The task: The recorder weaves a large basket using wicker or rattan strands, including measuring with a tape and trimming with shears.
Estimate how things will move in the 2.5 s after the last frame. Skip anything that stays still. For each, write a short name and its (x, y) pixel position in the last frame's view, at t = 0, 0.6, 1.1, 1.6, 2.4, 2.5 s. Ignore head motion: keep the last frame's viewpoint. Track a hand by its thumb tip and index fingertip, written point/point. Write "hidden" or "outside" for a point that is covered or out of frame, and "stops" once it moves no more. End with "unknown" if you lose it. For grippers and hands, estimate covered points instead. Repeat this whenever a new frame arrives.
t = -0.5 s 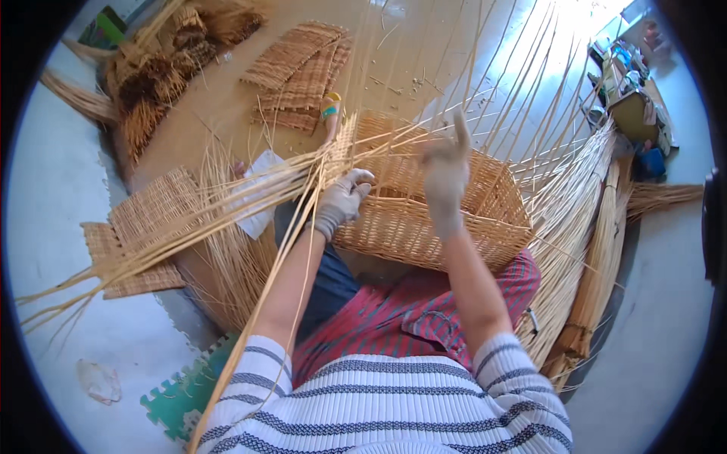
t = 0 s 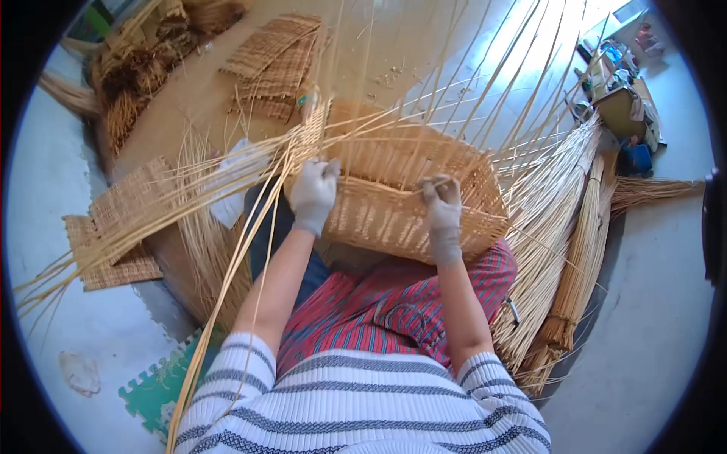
long wicker weaving strand: (437, 179) (425, 176) (462, 204) (496, 220) hidden hidden
left hand: (349, 161)/(338, 167) (389, 179)/(383, 182) (394, 181)/(383, 179) (406, 172)/(403, 166) (473, 200)/(466, 195) (472, 198)/(464, 194)
right hand: (423, 187)/(429, 184) (419, 178)/(422, 155) (463, 189)/(465, 180) (490, 215)/(495, 214) (511, 167)/(524, 150) (513, 168)/(527, 151)

